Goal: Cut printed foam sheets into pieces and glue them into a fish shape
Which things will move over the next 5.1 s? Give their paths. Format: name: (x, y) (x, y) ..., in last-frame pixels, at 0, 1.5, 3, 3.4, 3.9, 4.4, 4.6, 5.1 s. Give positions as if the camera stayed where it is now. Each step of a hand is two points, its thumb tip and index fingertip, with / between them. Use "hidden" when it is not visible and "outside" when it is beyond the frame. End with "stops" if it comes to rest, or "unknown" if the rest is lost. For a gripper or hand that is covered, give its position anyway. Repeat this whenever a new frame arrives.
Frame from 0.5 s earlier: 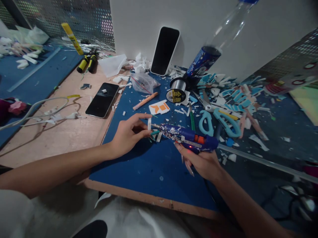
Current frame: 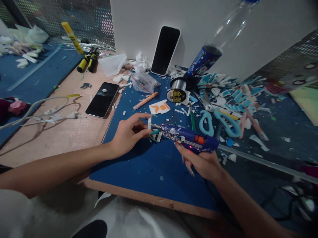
blue hot glue gun: (190, 138) (276, 144) (279, 150) stops
small white foam strip: (150, 123) (182, 136) (171, 136) stops
left hand: (151, 130)/(151, 117) (187, 145)/(181, 127) (166, 169)/(170, 144) (166, 168)/(171, 143) (153, 150)/(160, 128) (152, 145)/(157, 126) stops
right hand: (174, 144)/(187, 161) (259, 148)/(294, 147) (171, 127)/(177, 136) (177, 124)/(182, 131) (175, 145)/(178, 128) (174, 144)/(175, 132) (174, 144)/(174, 132) (184, 134)/(183, 138)

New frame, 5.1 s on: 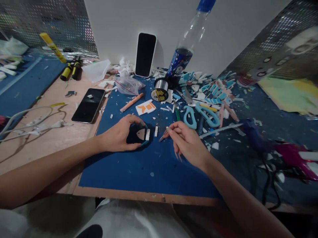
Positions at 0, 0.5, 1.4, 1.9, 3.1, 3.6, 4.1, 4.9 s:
left hand: (140, 143)/(141, 124) (141, 142)/(142, 124) (141, 137)/(139, 122) (144, 139)/(142, 120) (144, 137)/(146, 122) (145, 137)/(148, 123) (145, 137)/(151, 130) (145, 138)/(151, 131)
right hand: (167, 128)/(168, 133) (156, 134)/(162, 131) (160, 129)/(161, 126) (161, 128)/(161, 126) (163, 129)/(164, 126) stops

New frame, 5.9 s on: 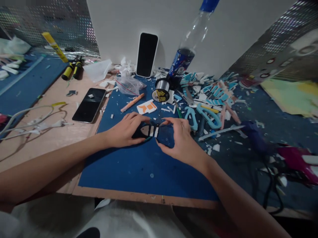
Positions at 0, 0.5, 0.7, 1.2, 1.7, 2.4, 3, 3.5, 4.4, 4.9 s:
green craft knife: (179, 112) (179, 112) (179, 112) (179, 112) (179, 112) (179, 112) (179, 112) (179, 112) (191, 104) (197, 88)
left hand: (144, 138)/(150, 122) (144, 138)/(150, 122) (144, 138)/(149, 122) (145, 137)/(150, 122) (144, 137)/(150, 122) (143, 137)/(147, 121) (164, 118)/(160, 124) (154, 109)/(152, 101) (146, 111)/(147, 96) (144, 118)/(152, 110)
right hand: (160, 141)/(163, 122) (159, 140)/(161, 121) (159, 141)/(161, 121) (160, 140)/(160, 121) (160, 140)/(160, 122) (179, 127)/(178, 111) (213, 117)/(190, 111) (200, 111)/(204, 107) (190, 109)/(190, 105) (187, 100)/(191, 105)

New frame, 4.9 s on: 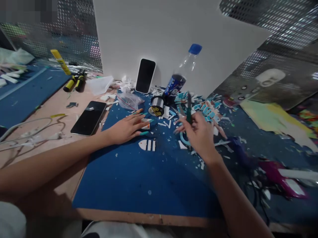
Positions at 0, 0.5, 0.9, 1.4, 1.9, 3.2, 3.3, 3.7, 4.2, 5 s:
green craft knife: (189, 111) (166, 132) (164, 133) (163, 132) (162, 132) (159, 135) stops
left hand: (142, 132)/(150, 124) (140, 140)/(151, 133) (138, 138)/(149, 133) (138, 132)/(148, 112) (138, 129)/(148, 113) (134, 125)/(147, 114) stops
right hand: (181, 119)/(184, 122) (170, 137)/(161, 124) (172, 138)/(159, 127) (172, 137)/(158, 128) (175, 137)/(157, 127) (170, 138)/(156, 132) (170, 138)/(156, 132) (170, 138)/(156, 132) (170, 138)/(157, 134) (170, 138)/(154, 131)

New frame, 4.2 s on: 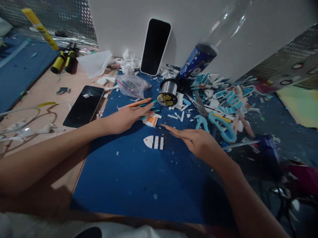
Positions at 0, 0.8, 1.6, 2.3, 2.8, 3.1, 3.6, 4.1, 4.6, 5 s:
orange-printed white foam sheet: (152, 119) (152, 120) (151, 120) (151, 120) (151, 120) (151, 120) (151, 120) (151, 120) (147, 117) (144, 109)
green craft knife: (170, 131) (169, 132) (176, 130) (172, 132) (170, 133) (170, 133) (168, 131) (171, 130) (184, 120) (190, 115)
left hand: (138, 117)/(156, 103) (138, 117)/(156, 104) (139, 117)/(155, 105) (139, 117)/(155, 104) (138, 118)/(155, 104) (138, 118)/(156, 105) (137, 117)/(155, 105) (138, 118)/(156, 105) (144, 122)/(154, 100) (144, 115)/(148, 100)
right hand: (183, 135)/(167, 129) (182, 134)/(163, 126) (179, 135)/(169, 123) (177, 135)/(166, 128) (180, 137)/(164, 126) (181, 138)/(164, 125) (183, 138)/(161, 126) (190, 139)/(169, 128) (192, 128)/(180, 113) (196, 125)/(187, 106)

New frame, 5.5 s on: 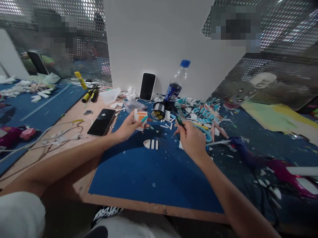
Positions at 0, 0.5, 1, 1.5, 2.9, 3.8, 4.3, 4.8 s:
orange-printed white foam sheet: (141, 117) (139, 121) (135, 119) (130, 152) (145, 125) (147, 131) stops
green craft knife: (179, 120) (167, 143) (186, 126) (191, 126) (172, 121) (161, 135) stops
left hand: (146, 119)/(144, 114) (144, 126)/(142, 118) (138, 122)/(141, 116) (135, 155)/(136, 153) (143, 131)/(154, 118) (145, 127)/(157, 120) stops
right hand: (176, 124)/(175, 126) (161, 129)/(161, 140) (185, 114)/(183, 122) (200, 112)/(193, 119) (174, 125)/(176, 130) (171, 135)/(156, 134) stops

